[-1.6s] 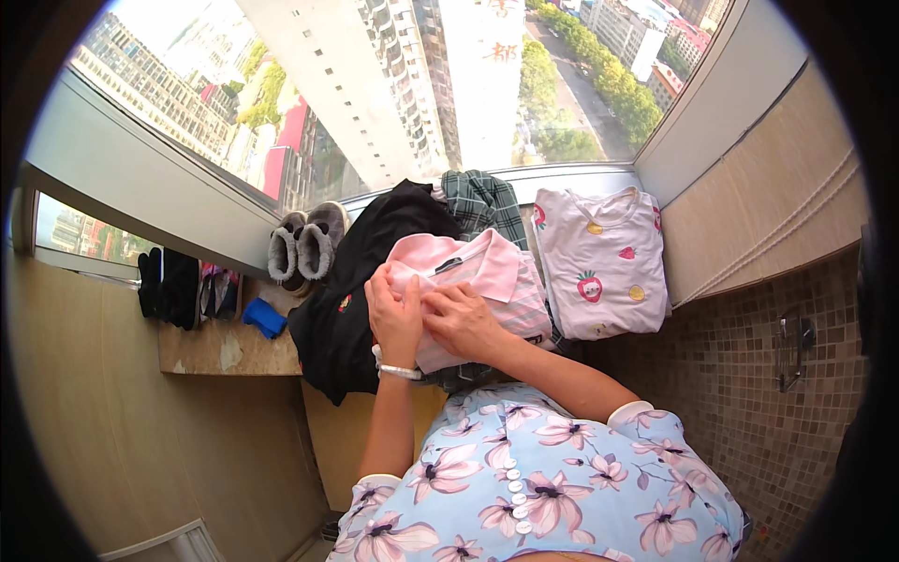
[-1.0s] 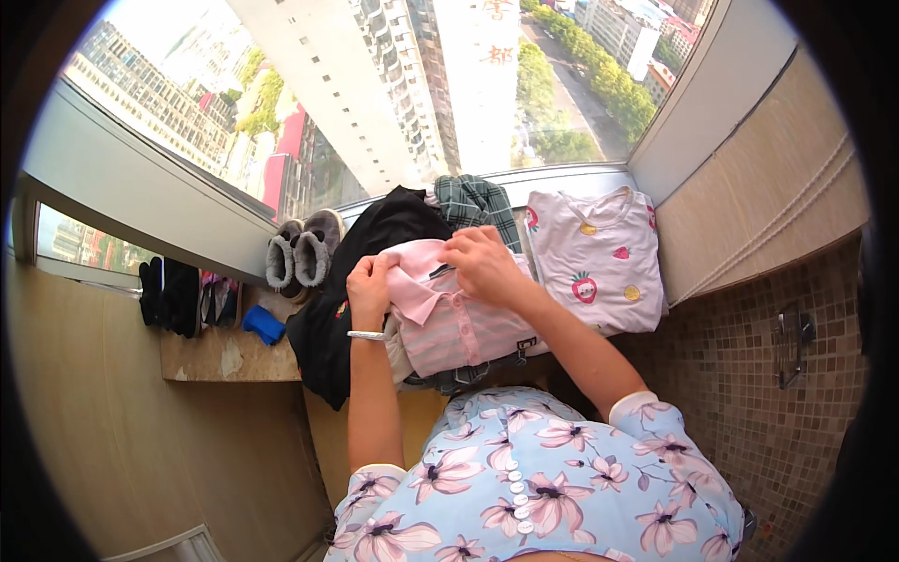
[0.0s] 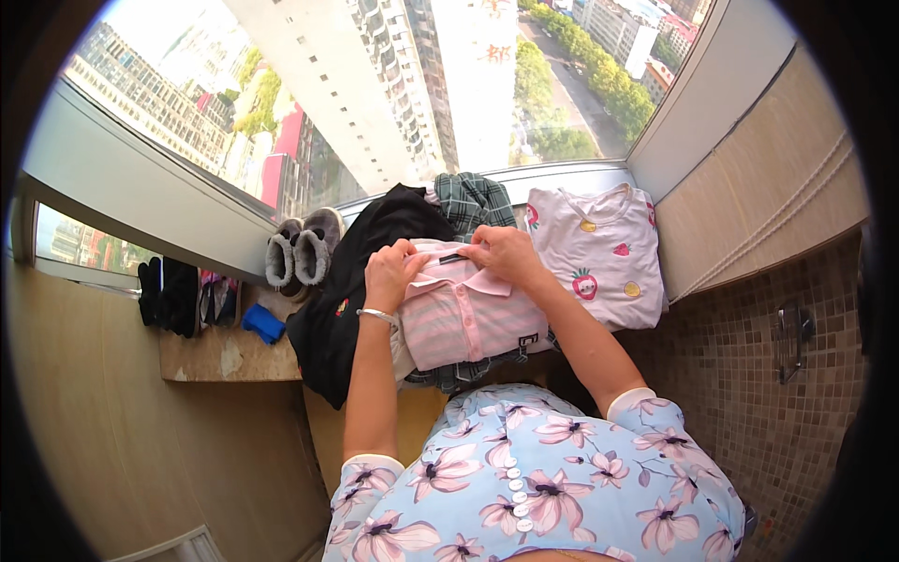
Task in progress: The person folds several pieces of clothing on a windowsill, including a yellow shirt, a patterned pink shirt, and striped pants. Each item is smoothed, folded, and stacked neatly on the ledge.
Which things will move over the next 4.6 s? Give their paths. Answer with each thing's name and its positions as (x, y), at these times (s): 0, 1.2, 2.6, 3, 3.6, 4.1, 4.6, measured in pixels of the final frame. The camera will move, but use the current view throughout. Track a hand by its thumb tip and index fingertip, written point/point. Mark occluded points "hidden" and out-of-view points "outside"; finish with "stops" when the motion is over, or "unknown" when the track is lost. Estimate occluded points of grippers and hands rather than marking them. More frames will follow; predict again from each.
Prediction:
pink striped polo shirt: (465, 305) (463, 304) (461, 304) (478, 301) (607, 264) (599, 269) (595, 276)
left hand: (423, 261)/(409, 259) (441, 299)/(438, 294) (412, 321)/(394, 308) (411, 367)/(442, 364) (552, 266)/(557, 249) (562, 288)/(555, 268) (554, 298)/(540, 272)
right hand: (466, 254)/(476, 245) (455, 295)/(457, 288) (504, 310)/(505, 289) (500, 303)/(491, 275) (663, 268)/(667, 239) (648, 286)/(661, 266) (643, 293)/(656, 275)

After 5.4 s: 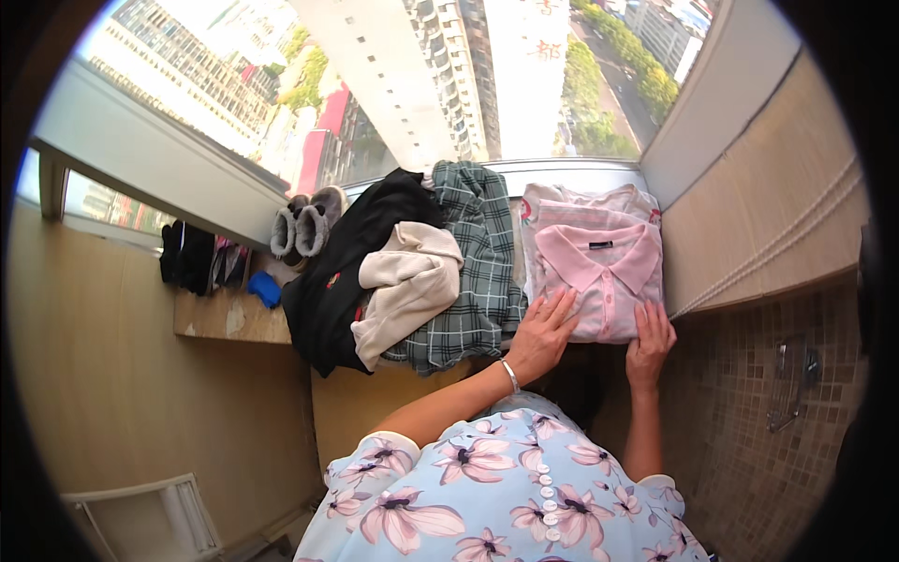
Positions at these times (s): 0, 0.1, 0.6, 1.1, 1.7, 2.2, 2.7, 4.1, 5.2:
cream ribbed garment: (409, 282) (409, 282) (397, 281) (361, 371) (311, 418) (349, 481) (377, 519) (316, 471) (354, 490)
left hand: (559, 333)/(571, 317) (549, 337)/(554, 317) (408, 319)/(393, 315) (336, 382)/(346, 360) (316, 453)/(310, 429) (355, 489)/(317, 464) (370, 515)/(368, 492) (301, 454)/(309, 448) (326, 473)/(333, 472)
right hand: (640, 338)/(640, 307) (635, 341)/(641, 309) (463, 314)/(459, 304) (369, 392)/(369, 364) (319, 415)/(321, 367) (354, 494)/(346, 485) (333, 533)/(322, 526) (331, 502)/(317, 488) (370, 498)/(355, 493)

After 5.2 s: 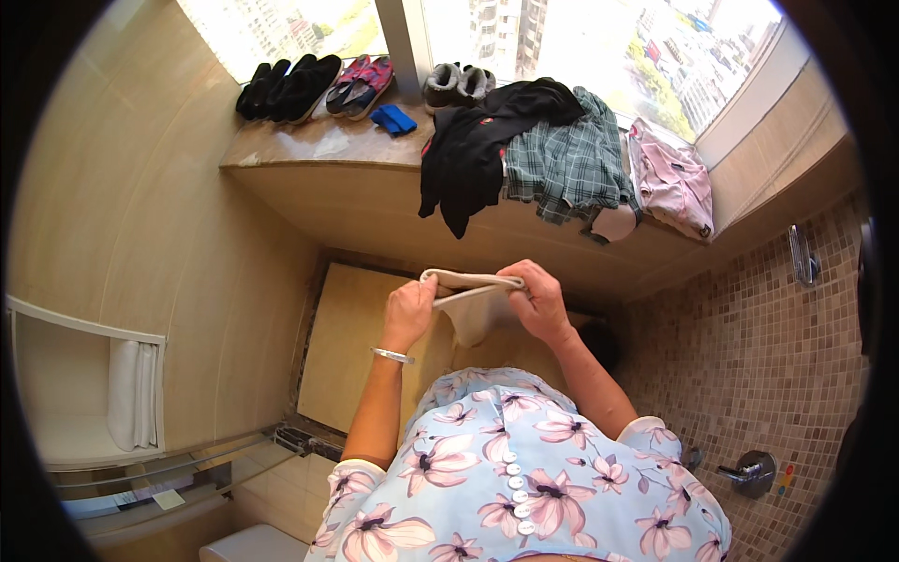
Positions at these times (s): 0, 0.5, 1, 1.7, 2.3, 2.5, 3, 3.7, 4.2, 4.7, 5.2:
cream ribbed garment: (473, 299) (482, 297) (470, 290) (479, 291) (489, 314) (493, 310) (498, 295) (502, 292) (493, 291) (473, 311) (460, 330)
left hand: (435, 280)/(428, 294) (458, 300)/(442, 316) (444, 289)/(419, 302) (431, 278)/(427, 286) (431, 300)/(429, 300) (457, 334)/(456, 331) (465, 333)/(470, 326) (472, 338)/(470, 335) (445, 309)/(446, 308) (463, 313)/(465, 298) (485, 327)/(487, 306)
right hand: (514, 291)/(503, 277) (516, 280)/(507, 268) (514, 269)/(504, 257) (523, 279)/(513, 267) (513, 290)/(504, 277) (519, 286)/(509, 274) (532, 268)/(524, 256) (535, 261)/(527, 248) (536, 260)/(526, 249) (552, 217)/(515, 199) (516, 293)/(500, 316)

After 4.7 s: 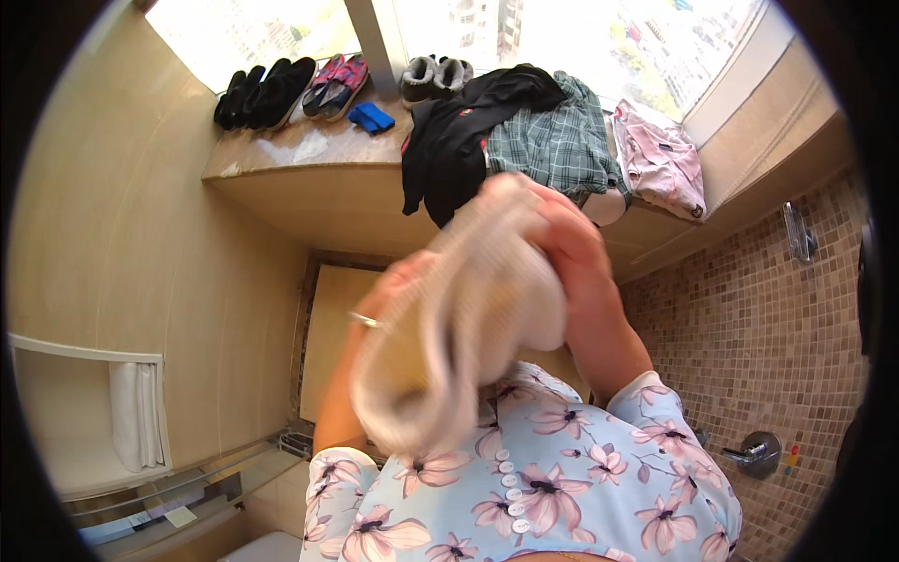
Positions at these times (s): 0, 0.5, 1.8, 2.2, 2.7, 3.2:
cream ribbed garment: (457, 316) (450, 329) (438, 240) (435, 242) (433, 262) (410, 259)
left hand: (449, 315)/(450, 300) (475, 324)/(476, 302) (383, 241)/(377, 229) (396, 246)/(384, 213) (372, 253)/(379, 237) (357, 254)/(363, 234)
right hand: (530, 216)/(490, 200) (505, 286)/(490, 311) (486, 226)/(478, 199) (482, 210)/(477, 193) (491, 227)/(486, 206) (466, 250)/(465, 250)

